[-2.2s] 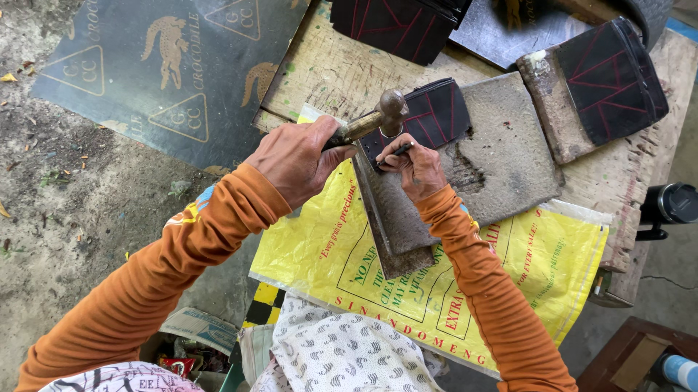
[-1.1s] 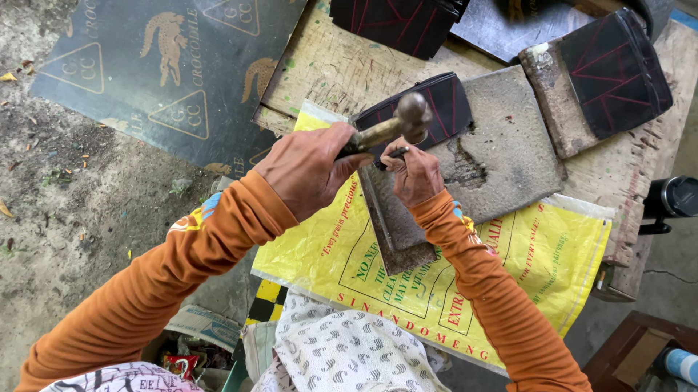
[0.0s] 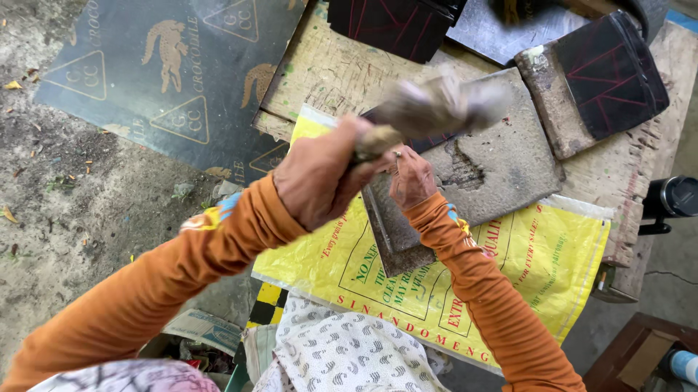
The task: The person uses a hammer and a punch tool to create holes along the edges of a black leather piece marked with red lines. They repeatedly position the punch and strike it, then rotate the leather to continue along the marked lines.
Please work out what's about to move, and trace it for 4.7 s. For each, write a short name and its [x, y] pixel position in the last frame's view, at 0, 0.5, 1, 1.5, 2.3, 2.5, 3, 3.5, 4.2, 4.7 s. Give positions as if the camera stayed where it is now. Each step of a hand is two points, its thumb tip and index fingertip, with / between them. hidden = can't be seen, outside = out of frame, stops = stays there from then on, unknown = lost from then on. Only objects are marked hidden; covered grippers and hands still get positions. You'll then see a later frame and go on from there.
ball-peen hammer: [387, 133] [344, 144] [330, 130] [329, 128] [343, 126] [364, 116] [375, 41] [351, 130] [359, 131] [387, 114]
left hand: [396, 156]/[374, 146] [339, 163]/[320, 157] [329, 148]/[305, 147] [328, 149]/[302, 148] [341, 147]/[316, 143] [351, 146]/[327, 140] [379, 118]/[353, 102] [342, 156]/[319, 147] [351, 156]/[329, 148] [393, 135]/[370, 121]
right hand: [395, 161]/[388, 151] [392, 146]/[397, 155] [388, 144]/[387, 148] [388, 144]/[387, 147] [383, 139]/[384, 145] [383, 145]/[382, 148] [386, 149]/[379, 141] [390, 141]/[392, 143] [381, 150]/[383, 151] [383, 148]/[384, 148]

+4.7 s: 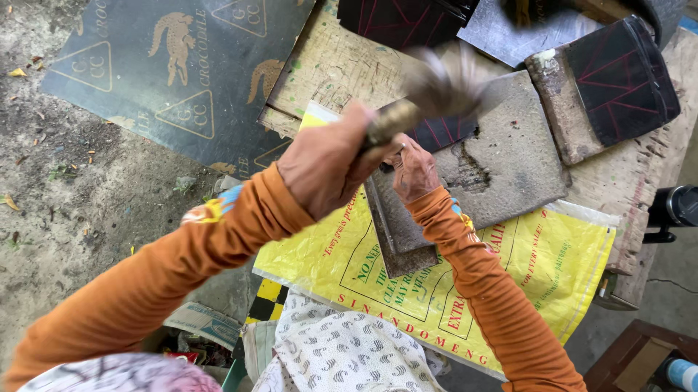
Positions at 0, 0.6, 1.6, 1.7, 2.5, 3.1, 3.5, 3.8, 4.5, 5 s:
ball-peen hammer: [398, 117] [351, 136] [349, 126] [351, 126] [401, 134] [402, 142] [352, 145] [349, 144] [353, 116] [423, 103]
metal hole punch: [395, 149] [418, 136] [407, 151] [406, 151] [404, 151] [406, 149] [406, 148] [409, 142] stops
left hand: [404, 138]/[380, 123] [345, 154]/[325, 146] [341, 148]/[315, 141] [341, 150]/[315, 142] [381, 166]/[363, 150] [388, 165]/[373, 147] [343, 163]/[322, 155] [343, 163]/[324, 157] [346, 139]/[321, 133] [409, 130]/[392, 110]
right hand: [389, 149]/[390, 149] [412, 131]/[411, 134] [395, 151]/[397, 153] [393, 151]/[395, 153] [398, 154]/[395, 147] [395, 156]/[390, 154] [394, 145]/[400, 149] [400, 140]/[399, 143] [392, 142]/[395, 146] [394, 145]/[392, 141]

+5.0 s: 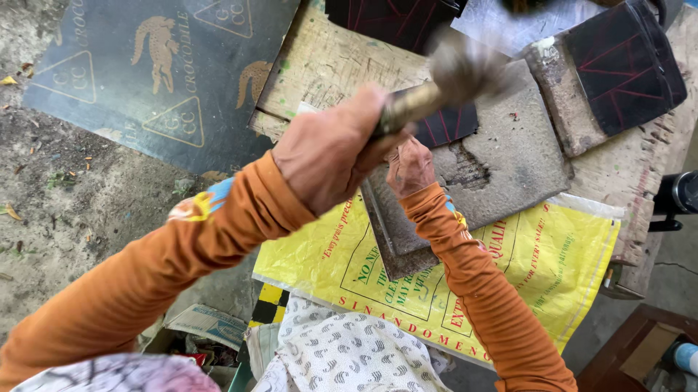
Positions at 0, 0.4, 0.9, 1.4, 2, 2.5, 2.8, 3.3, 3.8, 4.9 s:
ball-peen hammer: [412, 105] [357, 110] [404, 100] [351, 141] [343, 84] [340, 82] [345, 84] [330, 87] [334, 93] [342, 10]
metal hole punch: [399, 139] [401, 140] [395, 143] [395, 143] [498, 156] [438, 164] [404, 139] [390, 116] [387, 116] [376, 117]
black leather piece with red lines: [438, 122] [438, 122] [438, 122] [438, 122] [407, 139] [406, 128] stops
left hand: [399, 134]/[380, 113] [348, 139]/[322, 127] [392, 137]/[359, 120] [339, 166]/[314, 154] [349, 99]/[346, 109] [346, 99]/[342, 108] [350, 99]/[343, 105] [330, 109]/[307, 105] [333, 117]/[308, 111] [341, 84]/[323, 65]
right hand: [387, 142]/[386, 138] [394, 136]/[395, 143] [392, 140]/[391, 142] [392, 144]/[390, 144] [491, 147]/[484, 157] [434, 160]/[433, 157] [391, 136]/[393, 136] [376, 118]/[378, 121] [371, 118]/[376, 123] [366, 117]/[372, 119]

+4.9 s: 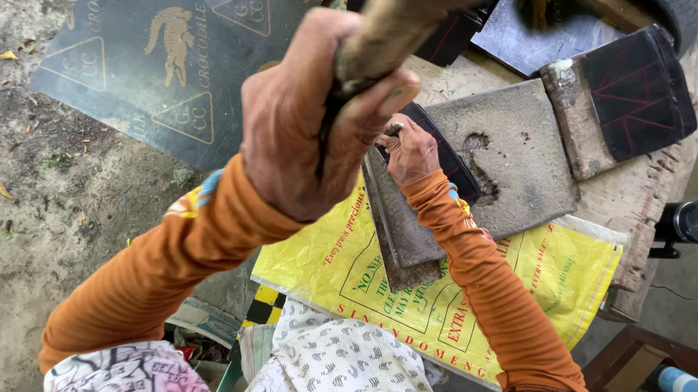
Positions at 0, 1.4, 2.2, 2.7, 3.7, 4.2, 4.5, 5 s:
ball-peen hammer: [387, 38] [373, 98] [374, 105] [361, 83] [372, 98] [370, 100] [343, 99] [334, 121]
metal hole punch: [392, 131] [419, 286] [486, 252] [493, 225] [477, 182] [404, 140] [400, 139] [396, 136]
left hand: [379, 110]/[360, 89] [372, 123]/[359, 115] [375, 135]/[362, 120] [362, 112]/[353, 101] [367, 130]/[357, 109] [376, 121]/[354, 111] [348, 113]/[323, 114] [338, 140]/[320, 139]
right hand: [382, 130]/[387, 133] [425, 283]/[416, 284] [484, 245]/[474, 248] [482, 217]/[471, 223] [468, 177]/[466, 176] [395, 139]/[395, 141] [388, 137]/[388, 140] [381, 136]/[387, 139]

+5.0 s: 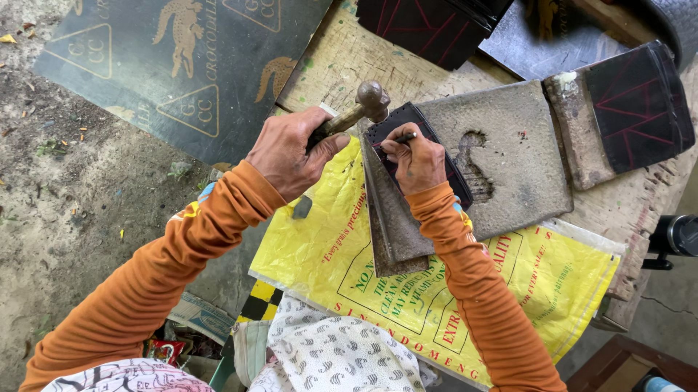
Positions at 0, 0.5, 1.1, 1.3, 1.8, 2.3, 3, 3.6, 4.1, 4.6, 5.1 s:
ball-peen hammer: [345, 120] [381, 133] [373, 118] [363, 120] [364, 125] [407, 94] [354, 128] [349, 114] [360, 118] [417, 102] [370, 121]
left hand: [348, 139]/[329, 137] [390, 142]/[367, 127] [364, 149]/[338, 136] [356, 144]/[332, 135] [357, 147]/[330, 140] [398, 132]/[377, 117] [350, 145]/[327, 136] [342, 135]/[320, 126] [348, 143]/[320, 133] [413, 132]/[392, 107] [354, 148]/[327, 132]

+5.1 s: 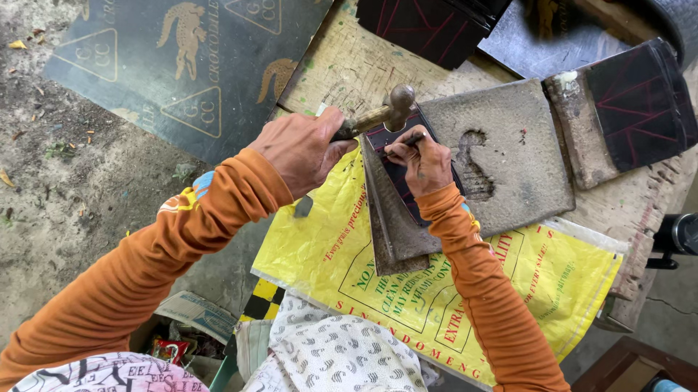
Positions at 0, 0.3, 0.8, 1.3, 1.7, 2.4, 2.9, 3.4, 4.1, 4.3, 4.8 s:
ball-peen hammer: [369, 120] [370, 122] [413, 99] [367, 133] [357, 136] [363, 120] [404, 93] [369, 126] [426, 95] [402, 124] [358, 149]
left hand: [353, 147]/[326, 131] [354, 149]/[329, 134] [394, 138]/[370, 119] [341, 159]/[324, 146] [342, 156]/[325, 147] [356, 142]/[326, 136] [413, 132]/[394, 107] [357, 147]/[334, 136] [402, 142]/[382, 123] [405, 147]/[382, 131] [351, 168]/[330, 159]

